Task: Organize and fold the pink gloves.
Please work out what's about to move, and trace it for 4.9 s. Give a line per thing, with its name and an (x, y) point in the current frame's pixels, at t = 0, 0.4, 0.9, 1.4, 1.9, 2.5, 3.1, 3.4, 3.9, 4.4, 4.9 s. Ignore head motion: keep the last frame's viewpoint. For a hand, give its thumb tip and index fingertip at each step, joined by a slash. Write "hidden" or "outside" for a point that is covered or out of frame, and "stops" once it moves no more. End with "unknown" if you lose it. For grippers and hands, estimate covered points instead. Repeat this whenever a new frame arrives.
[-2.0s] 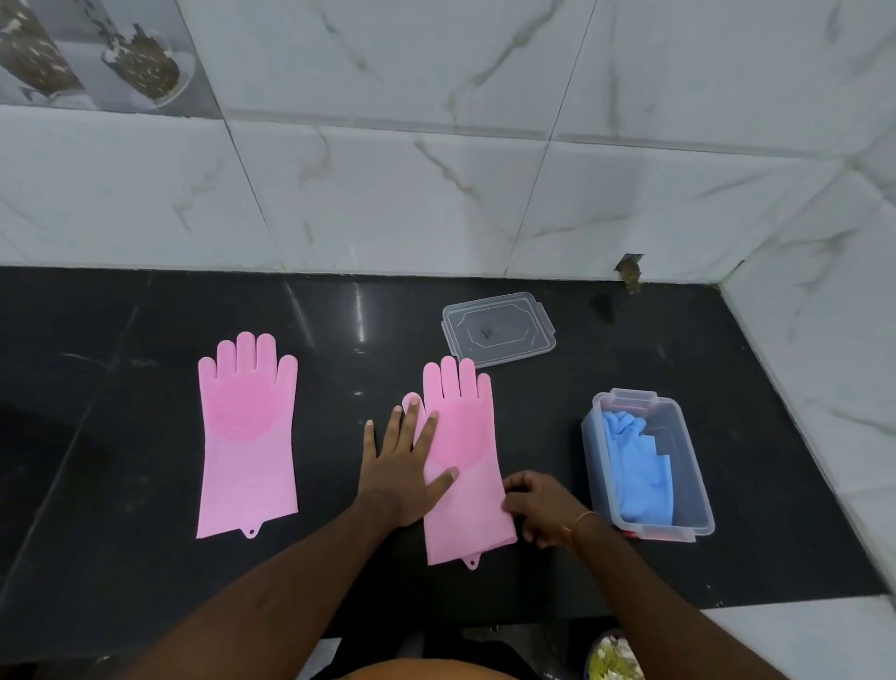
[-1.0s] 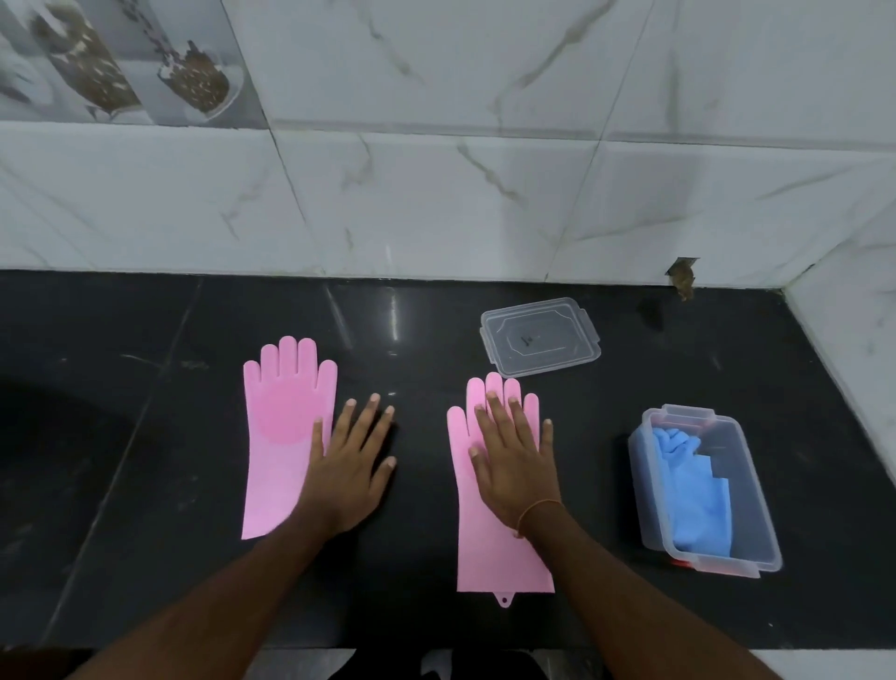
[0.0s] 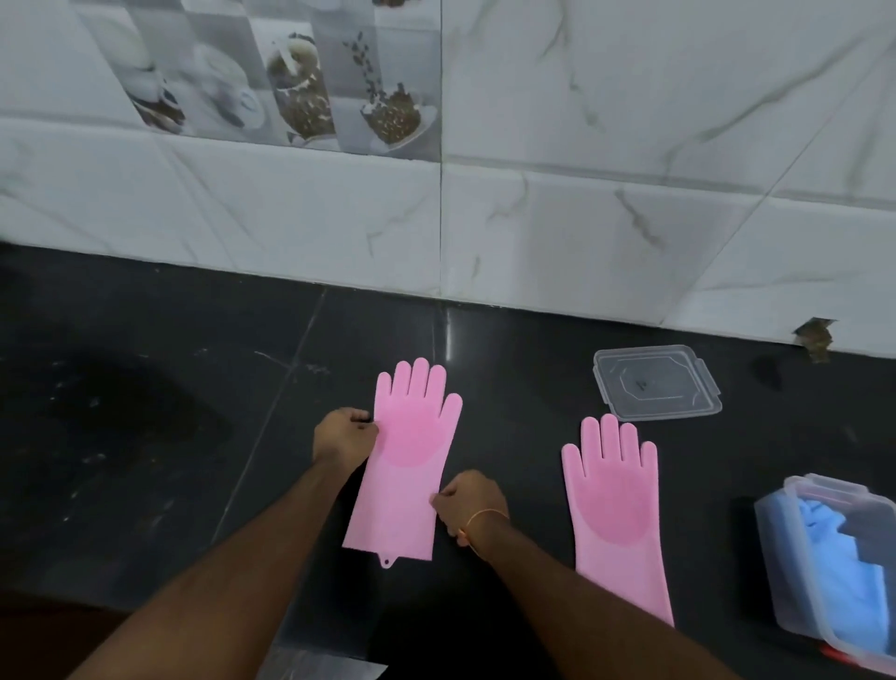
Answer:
pink rubber glove: (406, 463) (460, 488) (509, 516) (511, 517) (502, 490) (502, 490) (502, 490) (502, 490) (502, 490) (502, 490) (501, 525)
pink rubber glove: (617, 516) (617, 516) (617, 516) (617, 516) (628, 538) (631, 544) (622, 550) (600, 523) (517, 510) (509, 512) (508, 521)
left hand: (374, 425)/(370, 416) (421, 455)/(424, 453) (471, 480)/(474, 480) (497, 467)/(493, 466) (589, 499)/(583, 492) (654, 487)/(636, 484) (645, 475)/(653, 450) (577, 430)/(575, 452) (471, 435)/(466, 444) (462, 432)/(455, 446) (470, 452)/(472, 449)
right hand: (432, 492)/(440, 511) (496, 518)/(500, 538) (550, 560)/(555, 584) (596, 570)/(604, 564) (667, 630)/(674, 604) (677, 640)/(688, 620) (652, 644)/(671, 654) (596, 656)/(625, 656) (484, 619)/(490, 608) (478, 620)/(483, 599) (548, 475)/(551, 475)

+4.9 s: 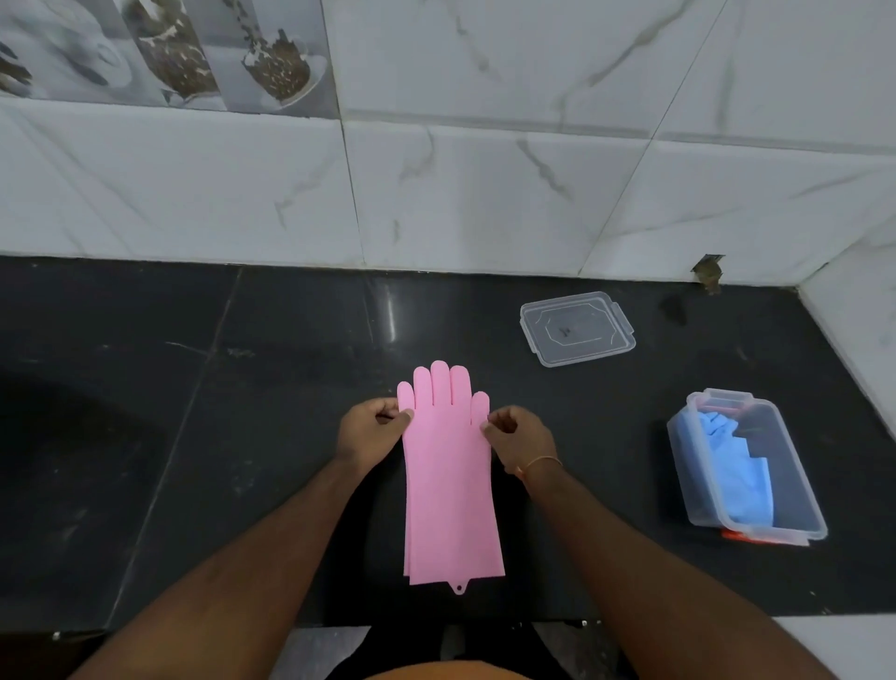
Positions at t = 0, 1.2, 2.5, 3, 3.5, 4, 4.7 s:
pink rubber glove: (445, 480) (441, 475) (444, 476) (445, 477) (446, 431) (443, 432) (462, 421)
pink rubber glove: (449, 474) (444, 470) (447, 470) (447, 470) (445, 421) (444, 423) (462, 412)
left hand: (407, 414)/(408, 411) (408, 466)/(398, 467) unknown
right hand: (483, 425)/(486, 424) (475, 495)/(485, 511) (495, 516)/(483, 502) (483, 512)/(473, 501) (484, 437)/(484, 445) (459, 424)/(482, 424) (477, 411)/(488, 400)

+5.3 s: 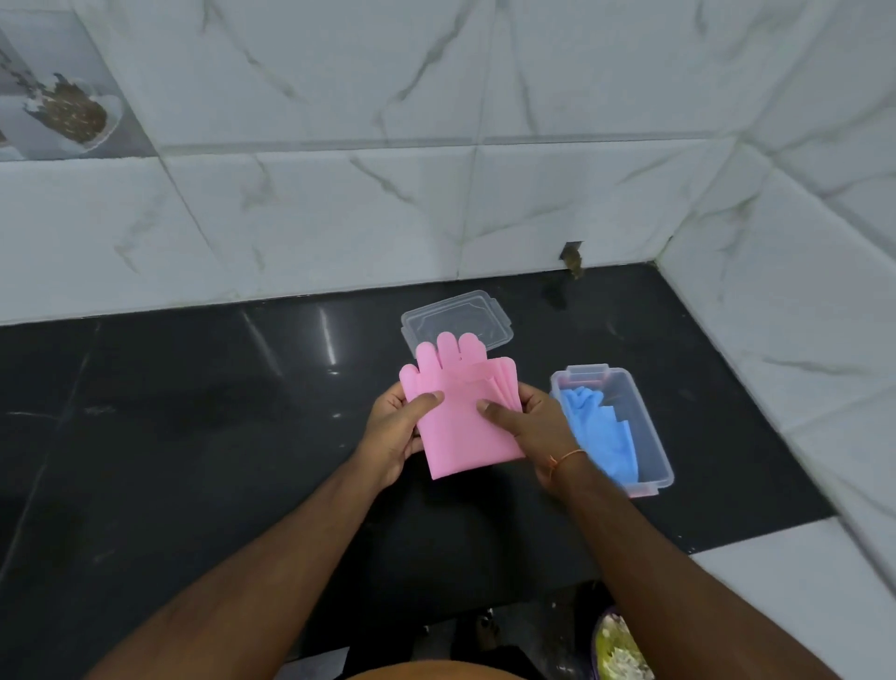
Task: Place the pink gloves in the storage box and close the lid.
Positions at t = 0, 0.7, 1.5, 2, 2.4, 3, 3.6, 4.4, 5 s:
pink rubber glove: (463, 414) (603, 440) (594, 438) (499, 462) (434, 454) (427, 444) (418, 444) stops
pink rubber glove: (462, 405) (600, 433) (595, 433) (499, 459) (433, 451) (427, 442) (419, 442) stops
clear plastic storage box: (612, 430) (612, 430) (607, 427) (497, 448) (427, 440) (427, 436) (417, 439) stops
left hand: (441, 395)/(437, 382) (588, 419)/(571, 395) (588, 423)/(596, 423) (490, 455)/(478, 444) (417, 454)/(412, 439) (371, 414)/(365, 382) (349, 425)/(355, 398) (369, 363)/(382, 363) (396, 349)/(402, 352)
right hand: (477, 401)/(487, 388) (622, 428)/(634, 417) (591, 449)/(606, 416) (508, 464)/(489, 433) (448, 453)/(422, 422) (475, 413)/(485, 388) (466, 402)/(458, 391) (512, 347)/(506, 348) (495, 335)/(488, 325)

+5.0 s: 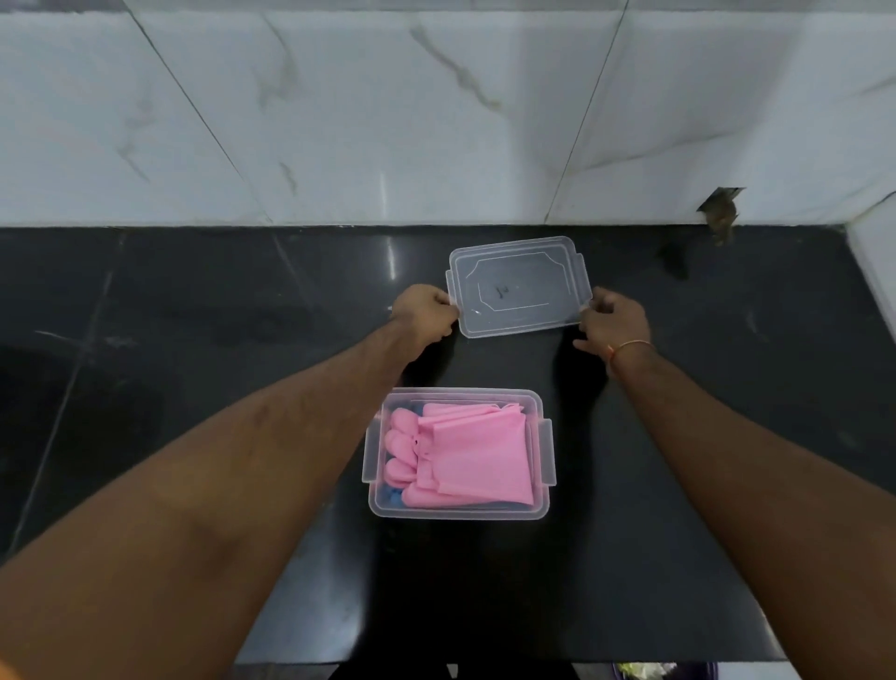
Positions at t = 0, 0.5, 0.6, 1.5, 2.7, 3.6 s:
clear plastic lid: (518, 287) (474, 307) (469, 353) (463, 454) (455, 448) (457, 447)
left hand: (450, 316)/(456, 321) (389, 349)/(386, 334) (370, 368)/(375, 350) (386, 438)/(373, 408) (379, 434)/(363, 415) (378, 438)/(363, 399)
right hand: (582, 313)/(576, 298) (555, 329)/(555, 316) (550, 351)/(545, 333) (540, 432)/(548, 441) (525, 428)/(536, 418) (527, 433)/(561, 400)

